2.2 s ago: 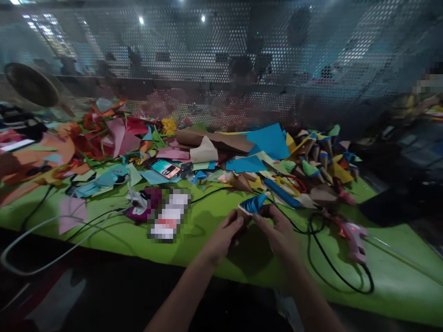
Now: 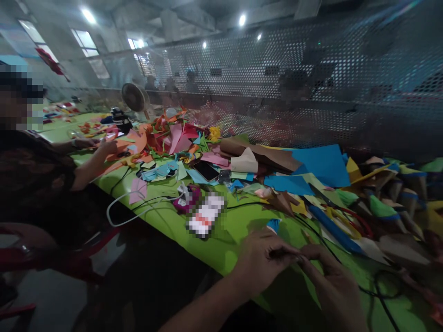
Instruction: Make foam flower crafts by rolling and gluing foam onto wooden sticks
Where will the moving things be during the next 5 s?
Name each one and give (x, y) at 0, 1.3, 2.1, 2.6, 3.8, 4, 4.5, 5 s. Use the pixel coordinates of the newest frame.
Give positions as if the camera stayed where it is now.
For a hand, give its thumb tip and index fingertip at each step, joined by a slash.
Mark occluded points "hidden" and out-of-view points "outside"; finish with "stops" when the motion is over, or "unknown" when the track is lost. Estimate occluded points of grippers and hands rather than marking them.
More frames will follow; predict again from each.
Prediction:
brown cone with blue swirl top: (273, 228) (273, 228) (273, 228) (273, 228) (270, 231) (268, 228) (272, 229) (251, 213)
left hand: (302, 258)/(303, 254) (306, 292)/(287, 279) (222, 283)/(229, 253) (287, 275)/(297, 263) (267, 243)/(259, 239) (260, 239)/(258, 236) (265, 239)/(260, 229) (252, 225)/(247, 217)
right hand: (297, 254)/(302, 262) (297, 273)/(299, 267) (321, 267)/(310, 267) (292, 263)/(299, 273) (299, 248)/(291, 239) (291, 249)/(285, 234) (292, 248)/(289, 250) (277, 255)/(268, 250)

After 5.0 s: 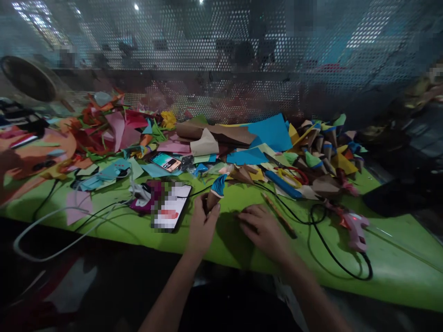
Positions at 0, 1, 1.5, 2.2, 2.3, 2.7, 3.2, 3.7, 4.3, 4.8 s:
brown cone with blue swirl top: (215, 193) (230, 196) (232, 197) (231, 198) (230, 197) stops
left hand: (217, 203)/(212, 197) (227, 208)/(226, 202) (231, 209)/(228, 204) (231, 209)/(229, 204) (229, 207)/(228, 204) (228, 207)/(227, 204) (229, 206)/(229, 204) (229, 207)/(229, 203) (227, 207)/(228, 203) (225, 205)/(229, 204)
right hand: (243, 222)/(235, 220) (243, 227)/(238, 219) (242, 227)/(238, 218) (241, 226)/(237, 215) (243, 226)/(239, 215) (242, 226)/(237, 216) (239, 228)/(232, 217) stops

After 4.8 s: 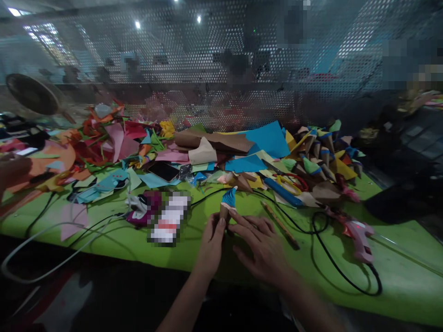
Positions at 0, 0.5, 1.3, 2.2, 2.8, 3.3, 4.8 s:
left hand: (224, 217)/(228, 215) (222, 218)/(227, 215) (221, 218)/(227, 217) (220, 218)/(223, 215) (221, 219)/(223, 217) (225, 217)/(227, 218) (220, 194)/(219, 189)
right hand: (237, 242)/(228, 229) (238, 242)/(229, 230) (238, 241)/(227, 226) (239, 241)/(231, 231) (237, 242)/(229, 230) (245, 238)/(239, 226) (252, 229)/(250, 231)

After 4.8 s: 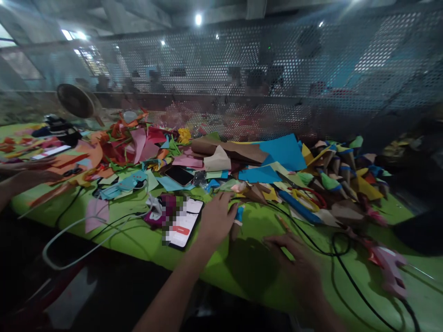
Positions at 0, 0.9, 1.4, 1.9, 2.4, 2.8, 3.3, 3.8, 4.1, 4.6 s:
small clear plastic packet: (237, 187) (251, 180) (259, 189) (262, 190) (264, 196) (261, 194) (263, 196) (262, 191) (263, 191) (266, 195)
left hand: (235, 203)/(234, 197) (247, 186)/(247, 182) (255, 192)/(257, 194) (256, 194)/(257, 195) (259, 199)/(257, 200) (252, 199)/(257, 193) (259, 198)/(258, 198) (257, 191)/(257, 192) (260, 193)/(261, 192) (260, 197)/(266, 194)
right hand: (269, 242)/(266, 244) (263, 193)/(267, 182) (259, 195)/(262, 198) (261, 195)/(265, 199) (266, 197)/(266, 203) (260, 197)/(264, 192) (263, 196)/(263, 196) (262, 196)/(267, 187) (265, 194)/(267, 189) (263, 194)/(266, 192)

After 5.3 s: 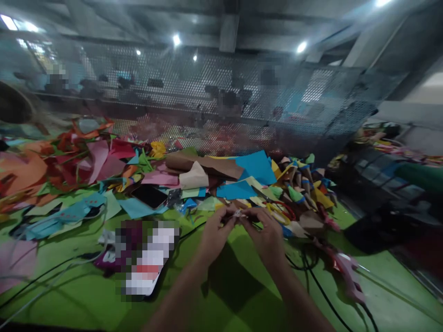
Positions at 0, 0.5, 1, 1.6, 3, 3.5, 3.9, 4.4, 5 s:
small clear plastic packet: (239, 214) (241, 219) (244, 219) (241, 219) (235, 214) (207, 203) (203, 209) (197, 216) (197, 216)
left hand: (237, 217)/(239, 215) (234, 220)/(240, 219) (238, 221)/(243, 222) (241, 219)/(240, 219) (234, 214)/(235, 211) (209, 207)/(210, 200) (212, 207)/(210, 196) (244, 211)/(240, 208) (243, 215)/(240, 214)
right hand: (243, 216)/(243, 216) (248, 221)/(244, 219) (249, 220)/(248, 220) (246, 219)/(253, 214) unknown

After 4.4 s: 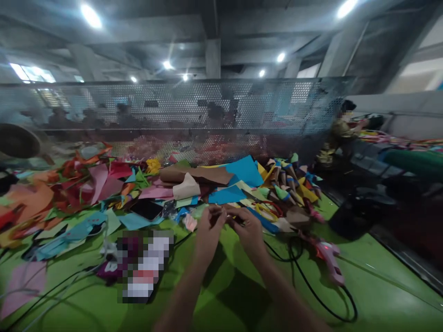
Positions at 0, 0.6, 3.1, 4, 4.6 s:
small white rolled piece: (225, 213) hidden (233, 266) (221, 248) (236, 238)
left hand: (225, 212)/(223, 210) (225, 216)/(225, 216) (214, 224)/(220, 209) (201, 231)/(224, 218) (211, 264)/(198, 245)
right hand: (227, 218)/(224, 213) (225, 223)/(218, 211) (227, 265)/(225, 225) (225, 245)/(224, 243) (237, 238)/(239, 242)

